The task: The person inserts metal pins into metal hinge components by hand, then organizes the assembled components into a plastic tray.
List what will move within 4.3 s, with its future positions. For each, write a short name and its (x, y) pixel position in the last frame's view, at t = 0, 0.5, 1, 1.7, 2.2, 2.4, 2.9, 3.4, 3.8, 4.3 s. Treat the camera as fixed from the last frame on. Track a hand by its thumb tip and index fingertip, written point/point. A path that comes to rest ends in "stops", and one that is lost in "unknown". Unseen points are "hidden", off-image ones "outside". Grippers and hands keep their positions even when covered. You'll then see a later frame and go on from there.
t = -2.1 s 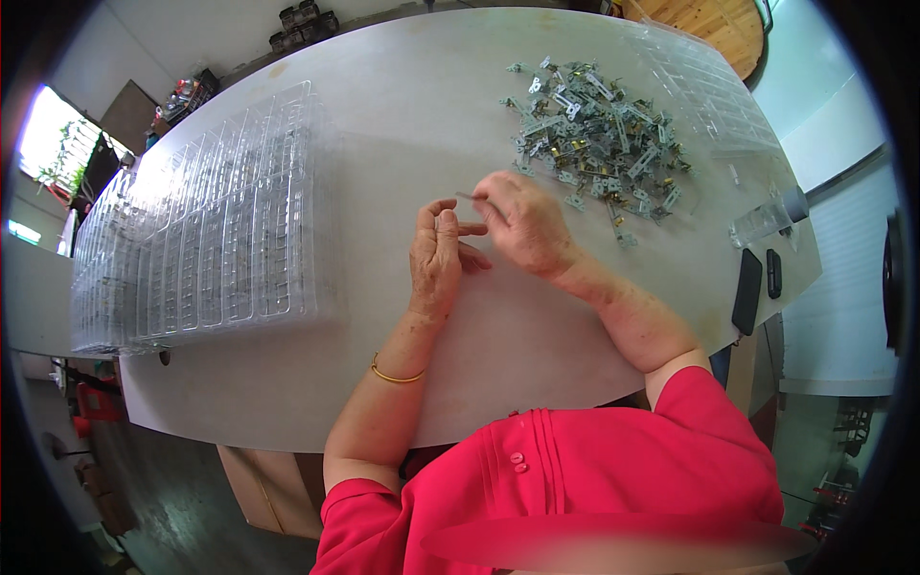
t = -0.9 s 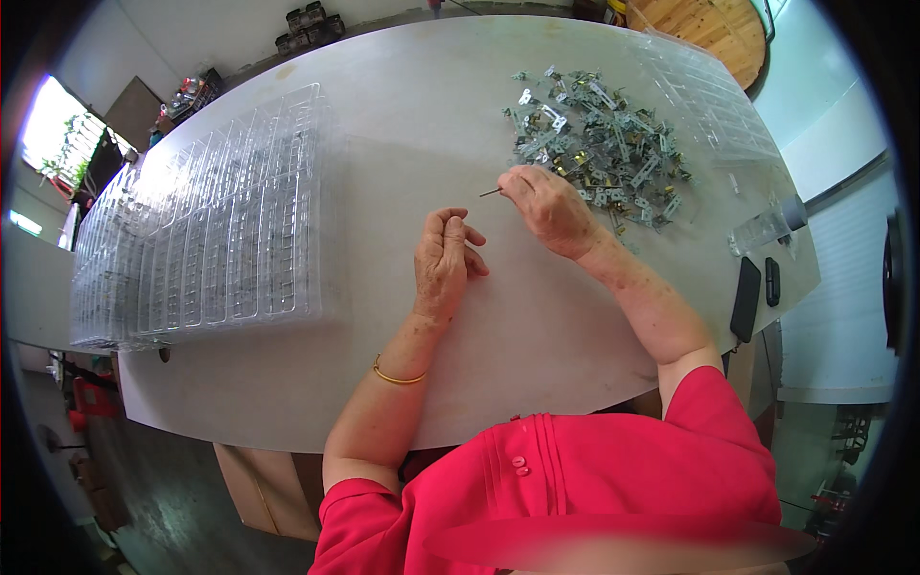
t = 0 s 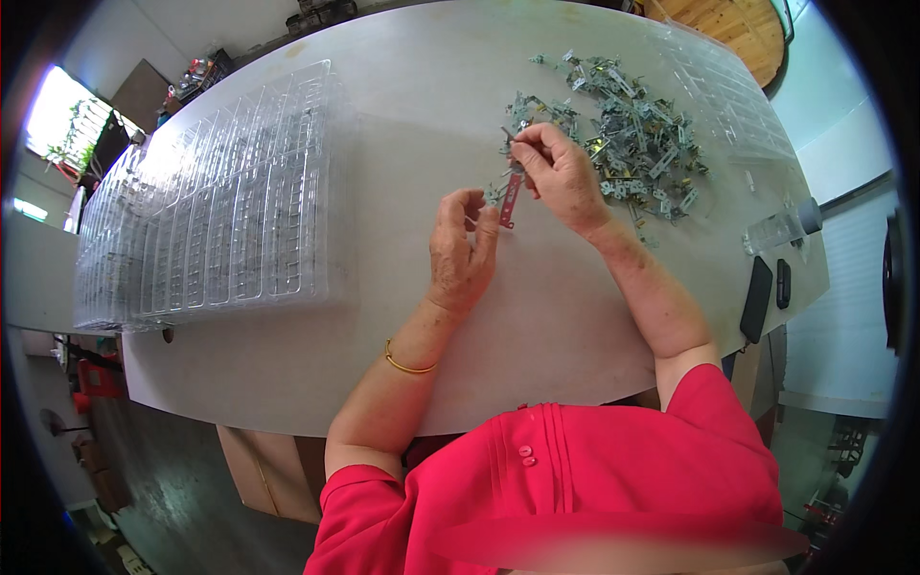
thin metal pin: (509, 135) (466, 165) (512, 192) (471, 180) (475, 178) (473, 182) (490, 171) (503, 167) (500, 160) (489, 192)
metal hinge bracket with brass piece: (496, 190) (428, 188) (456, 202) (455, 201) (456, 190) (466, 192) (488, 184) (509, 194) (472, 182) (472, 200)
flat metal hinge bracket: (512, 194) (491, 191) hidden hidden hidden hidden hidden hidden hidden (557, 179)
left hand: (482, 208)/(475, 194) (444, 196)/(447, 192) (444, 191)/(463, 203) (439, 194)/(463, 208) (444, 191)/(462, 205) (459, 194)/(472, 209) (483, 188)/(486, 203) (512, 203)/(500, 210) (456, 184)/(475, 204) (457, 195)/(475, 216)
right hand: (516, 149)/(516, 150) (484, 168)/(491, 166) (528, 196)/(526, 188) (489, 186)/(491, 183) (495, 184)/(499, 181) (495, 184)/(498, 181) (504, 178)/(498, 173) (509, 172)/(508, 169) (511, 168)/(507, 165) (502, 200)/(497, 195)

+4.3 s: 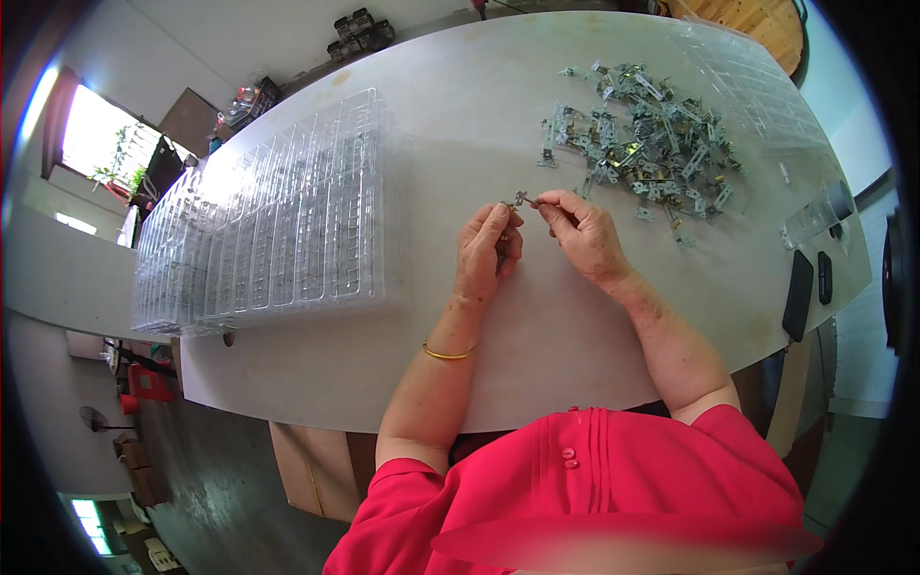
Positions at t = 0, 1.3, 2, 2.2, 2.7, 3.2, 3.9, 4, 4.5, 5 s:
thin metal pin: (529, 201) (543, 196) (525, 218) (543, 188) (539, 192) (517, 214) (519, 210) (520, 211) (539, 190) (522, 206)
metal hinge bracket with brass piece: (513, 210) (552, 229) (518, 243) (527, 215) (516, 211) (505, 213) (513, 215) (519, 218) (522, 221) (507, 212)
left hand: (498, 205)/(517, 224) (542, 230)/(541, 248) (508, 207)/(532, 237) (500, 207)/(528, 218) (510, 211)/(522, 197) (498, 215)/(508, 217) (506, 220)/(506, 218) (511, 223)/(512, 220) (518, 224)/(519, 225) (498, 216)/(513, 221)
right hand: (541, 208)/(536, 204) (552, 205)/(542, 210) (539, 228)/(533, 225) (556, 201)/(548, 194) (551, 199)/(540, 197) (527, 226)/(521, 221) (532, 224)/(531, 207) (530, 227)/(529, 210) (543, 206)/(543, 197) (535, 216)/(532, 208)

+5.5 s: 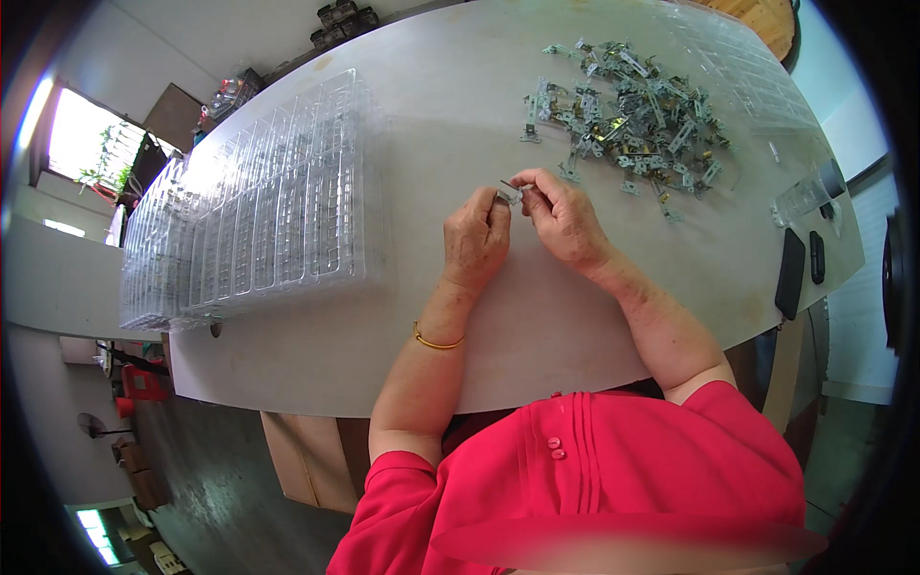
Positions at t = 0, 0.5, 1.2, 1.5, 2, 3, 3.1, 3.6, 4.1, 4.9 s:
thin metal pin: (509, 185) (511, 185) (513, 183) (525, 167) (531, 156) (511, 195) (512, 196) (541, 152) (542, 157) (529, 167)
metal hinge bracket with brass piece: (506, 198) (517, 208) (506, 203) (516, 195) (520, 177) (507, 167) (509, 167) (534, 174) (532, 187) (397, 132)
left hand: (497, 200)/(498, 204) (507, 209)/(505, 213) (508, 206)/(499, 206) (518, 205)/(508, 200) (512, 200)/(523, 194) (506, 197)/(497, 175) (505, 196)/(496, 176) (522, 199)/(528, 191) (535, 200)/(520, 189) (394, 174)/(382, 166)
right hand: (526, 192)/(519, 188) (521, 188)/(511, 196) (522, 186)/(517, 192) (534, 173)/(527, 175) (543, 166)/(538, 161) (523, 198)/(524, 195) (519, 201)/(521, 200) (551, 164)/(541, 164) (551, 163)/(543, 164) (537, 177)/(530, 178)

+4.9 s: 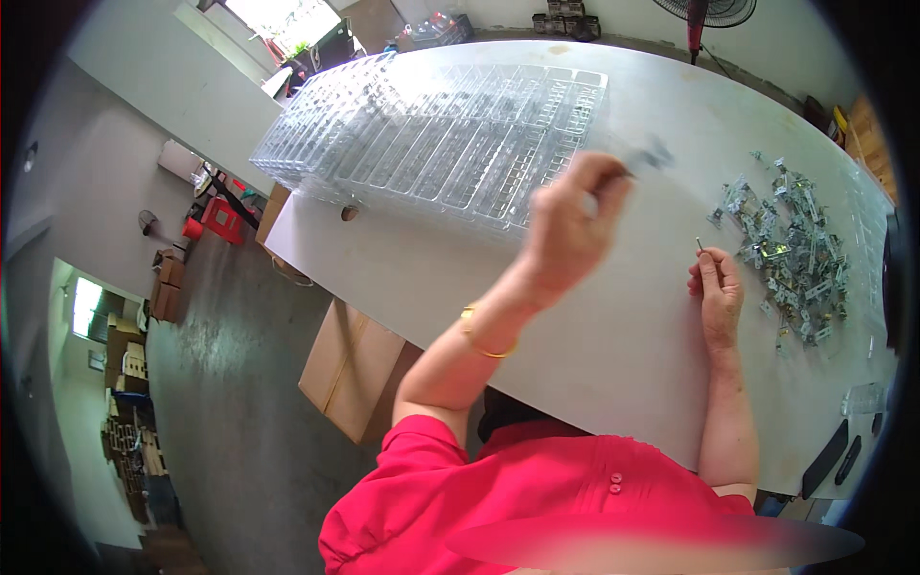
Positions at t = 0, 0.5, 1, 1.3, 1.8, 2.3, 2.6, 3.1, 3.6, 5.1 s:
thin metal pin: (700, 244) (686, 254) (687, 254) (686, 253) (687, 257) (663, 256) (647, 273) (640, 275) (644, 276) (686, 252)
metal hinge bracket with brass piece: (644, 158) (359, 126) (368, 130) (364, 132) hidden hidden hidden hidden hidden hidden
metal hinge bracket with brass piece: (716, 208) (716, 208) (716, 208) (716, 208) (716, 208) (716, 208) (716, 208) (709, 189) (692, 165) (658, 253)
left hand: (625, 188)/(618, 176) (354, 135)/(348, 139) (366, 138)/(360, 139) (366, 139)/(360, 139) (367, 132)/(362, 135) (695, 195)/(696, 178) (714, 206)/(707, 187) (702, 205)/(694, 179) (680, 178)/(673, 161) (653, 248)/(662, 260)
right hand: (703, 256)/(696, 254) (692, 263)/(687, 264) (694, 265)/(689, 266) (694, 265)/(689, 265) (691, 267)/(688, 266) (670, 269)/(671, 265) (658, 283)/(658, 280) (651, 286)/(651, 283) (654, 287)/(655, 284) (691, 270)/(690, 266)

